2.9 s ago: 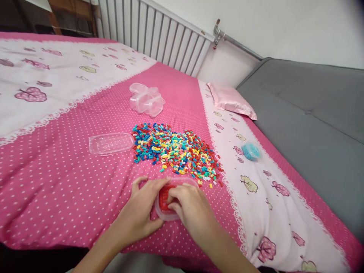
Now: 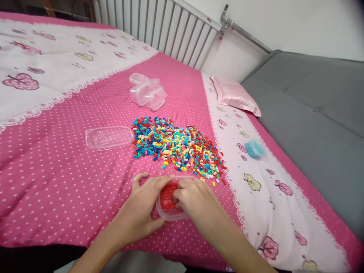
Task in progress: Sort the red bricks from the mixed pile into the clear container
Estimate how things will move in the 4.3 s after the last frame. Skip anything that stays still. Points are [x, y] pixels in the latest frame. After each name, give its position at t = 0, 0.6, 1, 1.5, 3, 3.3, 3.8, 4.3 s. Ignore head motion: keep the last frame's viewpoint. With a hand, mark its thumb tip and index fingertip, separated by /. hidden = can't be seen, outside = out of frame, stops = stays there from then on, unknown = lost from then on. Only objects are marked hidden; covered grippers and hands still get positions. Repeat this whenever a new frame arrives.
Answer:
left hand: [160, 209]/[174, 181] [160, 208]/[173, 181] [160, 208]/[174, 181] [160, 208]/[173, 181] [163, 206]/[172, 180] [165, 205]/[172, 180] [166, 206]/[172, 179] [174, 213]/[173, 179]
right hand: [177, 196]/[176, 201] [170, 198]/[171, 200] [167, 204]/[163, 201] [167, 203]/[162, 199] [176, 208]/[173, 207] [174, 209]/[169, 200] [167, 214]/[165, 205] [164, 217]/[163, 202]

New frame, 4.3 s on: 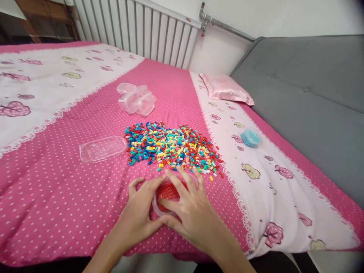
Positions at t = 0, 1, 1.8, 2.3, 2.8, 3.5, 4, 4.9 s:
clear plastic container holding red bricks: [173, 196] [176, 195] [169, 192] [176, 199] [177, 201] stops
small red brick: hidden hidden [217, 160] [216, 163] [186, 198] [176, 208] hidden hidden
left hand: [171, 214]/[166, 180] [160, 207]/[165, 181] [157, 203]/[159, 178] [157, 210]/[164, 183] [160, 214]/[167, 186] [160, 217]/[169, 189] stops
right hand: [159, 219]/[159, 204] [182, 201]/[172, 206] [221, 163]/[214, 160] [219, 166]/[214, 165] [192, 200]/[184, 202] [182, 205]/[175, 212] [180, 208]/[176, 211] [180, 204]/[179, 216]

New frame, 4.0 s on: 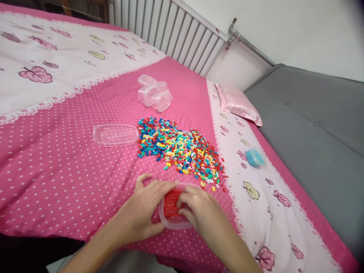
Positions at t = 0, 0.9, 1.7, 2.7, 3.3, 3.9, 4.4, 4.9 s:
clear plastic container holding red bricks: [181, 206] [181, 205] [180, 204] [180, 204] [181, 204] [178, 200] [177, 197] [176, 195]
left hand: [161, 215]/[178, 189] [161, 215]/[177, 188] [166, 213]/[178, 187] [166, 213]/[177, 186] [163, 212]/[176, 187] [163, 206]/[173, 183] unknown
right hand: [181, 210]/[178, 212] [183, 206]/[180, 218] [174, 211]/[164, 208] [177, 213]/[170, 220] [199, 205]/[185, 213] [240, 190]/[231, 185] [231, 176]/[228, 167] unknown

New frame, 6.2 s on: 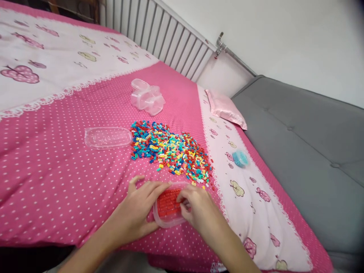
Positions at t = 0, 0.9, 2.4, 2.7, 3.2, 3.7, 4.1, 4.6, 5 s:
right hand: [185, 205]/[175, 206] [185, 200]/[181, 209] [169, 204]/[164, 196] [177, 200]/[173, 194] [178, 201]/[173, 195] [185, 196]/[181, 195] [185, 196]/[180, 194] [187, 196]/[180, 194] [188, 197]/[180, 194]

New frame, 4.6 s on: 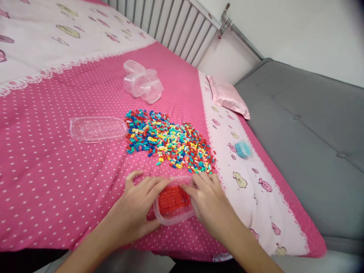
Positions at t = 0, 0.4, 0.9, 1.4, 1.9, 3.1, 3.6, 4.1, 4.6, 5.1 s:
clear plastic container holding red bricks: [175, 200] [175, 200] [176, 200] [175, 200] [176, 200] [175, 200] [173, 198] [172, 196] [169, 195] [176, 199]
left hand: [158, 211]/[171, 186] [158, 210]/[171, 186] [158, 209]/[171, 186] [159, 210]/[171, 186] [159, 210]/[171, 186] [159, 209]/[169, 184] [155, 206]/[168, 182] [154, 202]/[167, 180] [153, 200]/[165, 180] [158, 207]/[169, 182]
right hand: [189, 191]/[182, 189] [190, 192]/[182, 189] [195, 195]/[187, 196] [192, 202]/[186, 206] [197, 200]/[191, 205] [220, 173]/[210, 167] [216, 179]/[212, 166] [218, 180]/[216, 168] [222, 170]/[217, 167] [225, 176]/[221, 171]

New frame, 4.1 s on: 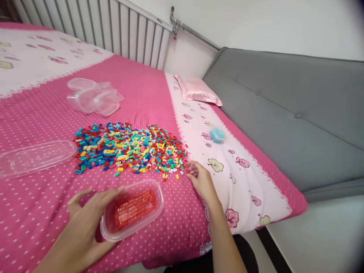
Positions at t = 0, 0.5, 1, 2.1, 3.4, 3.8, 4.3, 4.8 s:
left hand: [113, 222]/[122, 195] [114, 219]/[121, 195] [118, 226]/[123, 196] [120, 233]/[127, 202] stops
right hand: [189, 175]/[185, 165] [188, 165]/[184, 163] [183, 171]/[183, 167] [151, 206]/[147, 210] [151, 205]/[146, 209] [152, 206]/[147, 214] [151, 203]/[148, 216] [155, 201]/[149, 211]

